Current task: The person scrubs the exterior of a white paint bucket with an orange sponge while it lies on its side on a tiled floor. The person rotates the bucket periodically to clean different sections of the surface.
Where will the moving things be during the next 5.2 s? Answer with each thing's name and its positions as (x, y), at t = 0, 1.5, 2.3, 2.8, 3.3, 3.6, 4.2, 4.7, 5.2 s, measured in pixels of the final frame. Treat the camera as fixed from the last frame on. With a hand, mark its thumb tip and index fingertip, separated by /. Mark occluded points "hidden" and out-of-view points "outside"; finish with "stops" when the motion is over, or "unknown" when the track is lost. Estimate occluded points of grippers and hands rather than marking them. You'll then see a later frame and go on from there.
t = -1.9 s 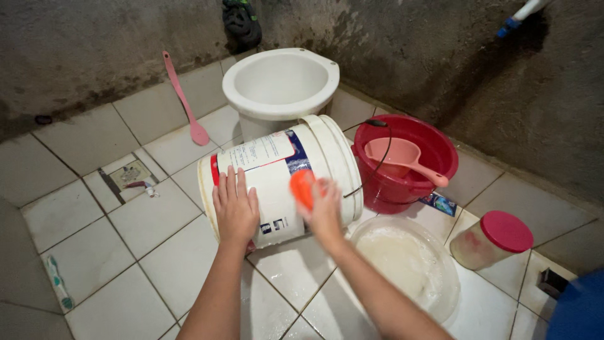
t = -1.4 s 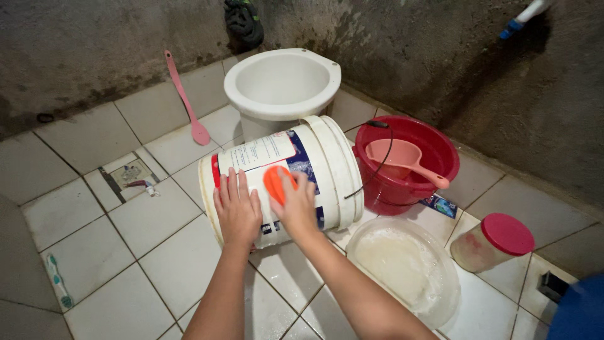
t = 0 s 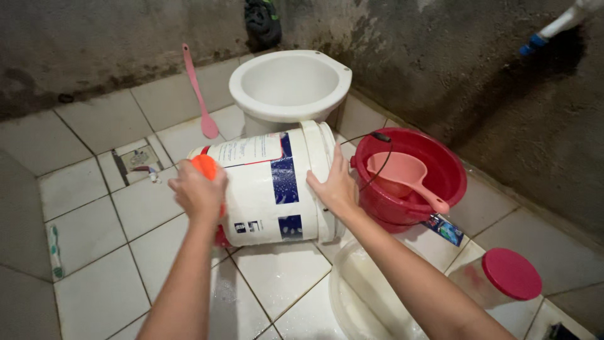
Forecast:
white paint bucket: (266, 189) (285, 174) (288, 173) (287, 175) (287, 176) (288, 177) (293, 173) stops
orange scrubbing sponge: (205, 169) (218, 159) (217, 168) (288, 147) (202, 156) (243, 162) (229, 145) (318, 139) (311, 187)
left hand: (222, 171)/(190, 164) (232, 167)/(207, 156) (236, 175)/(202, 163) (300, 158)/(272, 137) (218, 161)/(192, 151) (255, 170)/(231, 152) (243, 160)/(219, 144) (327, 144)/(307, 128) (315, 203)/(305, 173)
right hand: (308, 175)/(341, 142) (328, 176)/(362, 138) (330, 178)/(365, 138) (331, 176)/(365, 137) (331, 172)/(366, 138) (331, 169)/(366, 141) (332, 168)/(366, 137) (348, 152)/(367, 136) (353, 151)/(366, 139)

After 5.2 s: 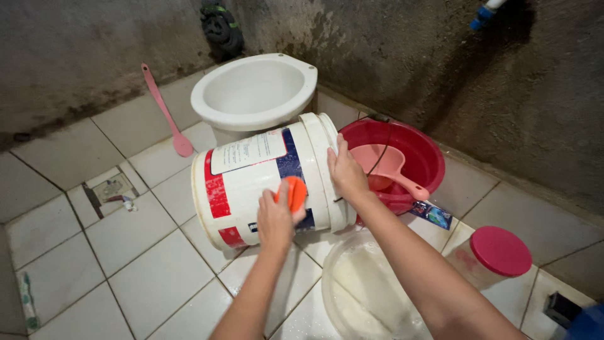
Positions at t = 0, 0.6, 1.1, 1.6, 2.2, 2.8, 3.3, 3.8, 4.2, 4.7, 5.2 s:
white paint bucket: (271, 181) (270, 181) (271, 182) (271, 184) (247, 208) (248, 206) (243, 202) stops
orange scrubbing sponge: (293, 194) (297, 172) (292, 150) (301, 186) (283, 183) (293, 215) (268, 164) (268, 174) (271, 170) (267, 161) (297, 186)
left hand: (301, 209)/(285, 180) (296, 189)/(289, 159) (294, 169)/(285, 138) (301, 206)/(295, 168) (282, 203)/(277, 167) (282, 236)/(294, 203) (280, 173)/(254, 153) (280, 179)/(258, 172) (284, 181)/(260, 162) (279, 169)/(253, 154) (311, 198)/(285, 172)
right hand: (330, 150)/(341, 135) (331, 147)/(341, 134) (332, 147)/(342, 134) (329, 143)/(337, 132) (310, 153)/(312, 134) (310, 221)/(335, 169) (297, 185)/(307, 165) (312, 175)/(308, 182) (311, 173)/(307, 178) (311, 176)/(307, 180) (312, 181)/(306, 177)

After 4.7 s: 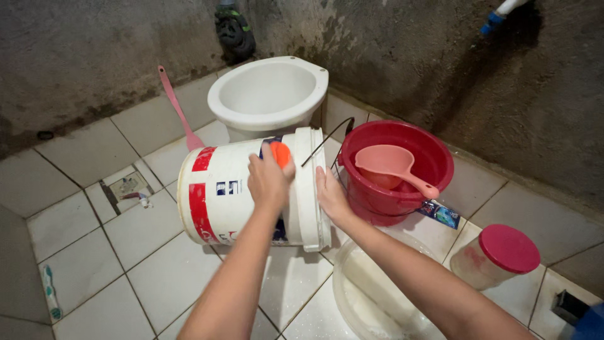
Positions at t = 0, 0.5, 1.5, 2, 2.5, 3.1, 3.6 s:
orange scrubbing sponge: (279, 155) (308, 177) (316, 203) (311, 146) (312, 215) (286, 150) (302, 182)
left hand: (291, 162)/(266, 148) (322, 188)/(297, 164) (320, 209)/(302, 187) (321, 154)/(299, 135) (322, 221)/(298, 199) (302, 153)/(274, 141) (317, 190)/(289, 169)
right hand: (320, 170)/(316, 174) (321, 175)/(315, 171) (324, 170)/(312, 174) (321, 169)/(306, 170) (324, 184)/(318, 191) (323, 164)/(323, 167) (331, 171)/(323, 170)

